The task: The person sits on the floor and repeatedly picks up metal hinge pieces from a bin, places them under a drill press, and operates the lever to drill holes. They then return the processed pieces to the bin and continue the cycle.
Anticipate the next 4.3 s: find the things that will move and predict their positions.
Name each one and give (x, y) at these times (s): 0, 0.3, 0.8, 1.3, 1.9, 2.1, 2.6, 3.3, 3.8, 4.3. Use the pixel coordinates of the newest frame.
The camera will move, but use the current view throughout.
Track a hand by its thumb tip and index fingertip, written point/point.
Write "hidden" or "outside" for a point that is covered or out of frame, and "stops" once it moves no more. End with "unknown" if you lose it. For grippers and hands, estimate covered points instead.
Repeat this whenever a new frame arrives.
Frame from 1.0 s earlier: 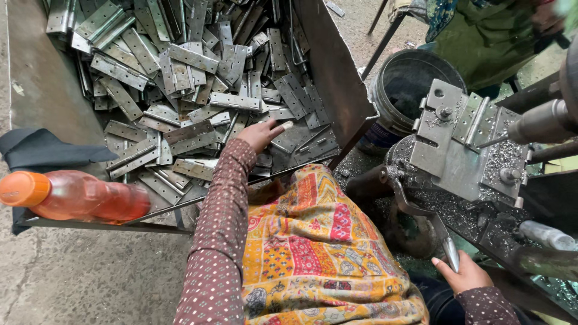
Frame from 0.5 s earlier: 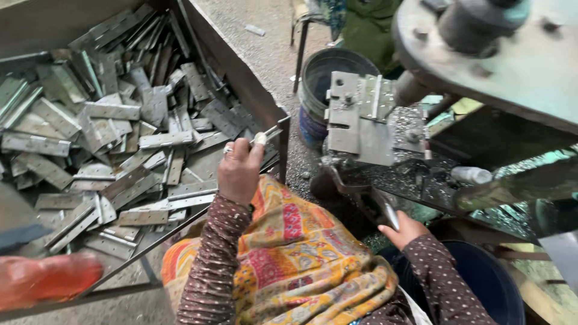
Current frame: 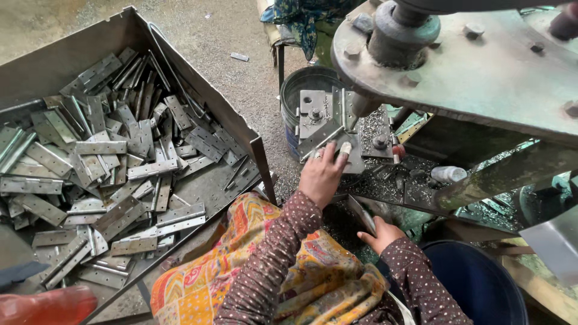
steel butt hinge: (321, 137) (334, 147) (342, 131) (342, 128) (341, 116) (341, 116) (341, 114) (356, 176) (339, 148) (346, 146)
steel butt hinge: (342, 108) (342, 108) (338, 96) hidden hidden hidden hidden hidden hidden hidden
metal drill press lever: (364, 217) (364, 216) (365, 216) (361, 225) (363, 230) (361, 225) (358, 228) (376, 226) (376, 226) (361, 213)
left hand: (334, 159)/(338, 145) (332, 163)/(314, 145) (342, 154)/(339, 148) (344, 158)/(336, 148) (337, 145)/(337, 138) (338, 141)/(338, 131) (339, 139)/(339, 132) (356, 176)/(352, 175) (328, 167)/(317, 155) (347, 177)/(341, 163)
right hand: (359, 233)/(376, 221) (360, 234)/(378, 225) (360, 231)/(378, 220) (358, 243)/(371, 231) (359, 240)/(375, 237) (359, 243)/(375, 234) (356, 245)/(369, 237) (385, 212)/(395, 203) (382, 216)/(391, 210) (370, 223)/(381, 215)

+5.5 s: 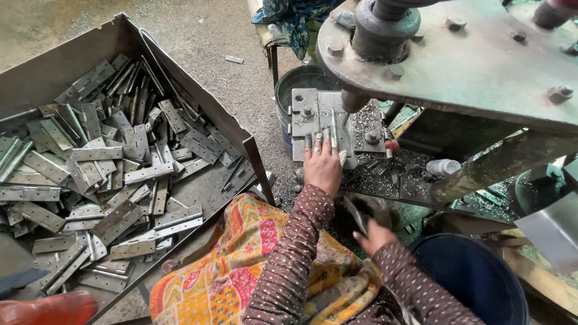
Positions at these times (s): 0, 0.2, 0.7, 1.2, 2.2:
steel butt hinge: (332, 126) (331, 124) (334, 121) (335, 112) (335, 106)
metal drill press lever: (358, 218) (355, 220) (356, 227) (357, 227) (377, 225)
left hand: (332, 155)/(330, 144) (331, 157)/(328, 146) (337, 149)/(333, 138) (334, 140)/(330, 136) (180, 229)/(180, 225)
right hand: (355, 233)/(370, 226) (351, 237)/(364, 228) (354, 241)/(367, 233) (354, 239)/(371, 226) (384, 210)/(388, 193)

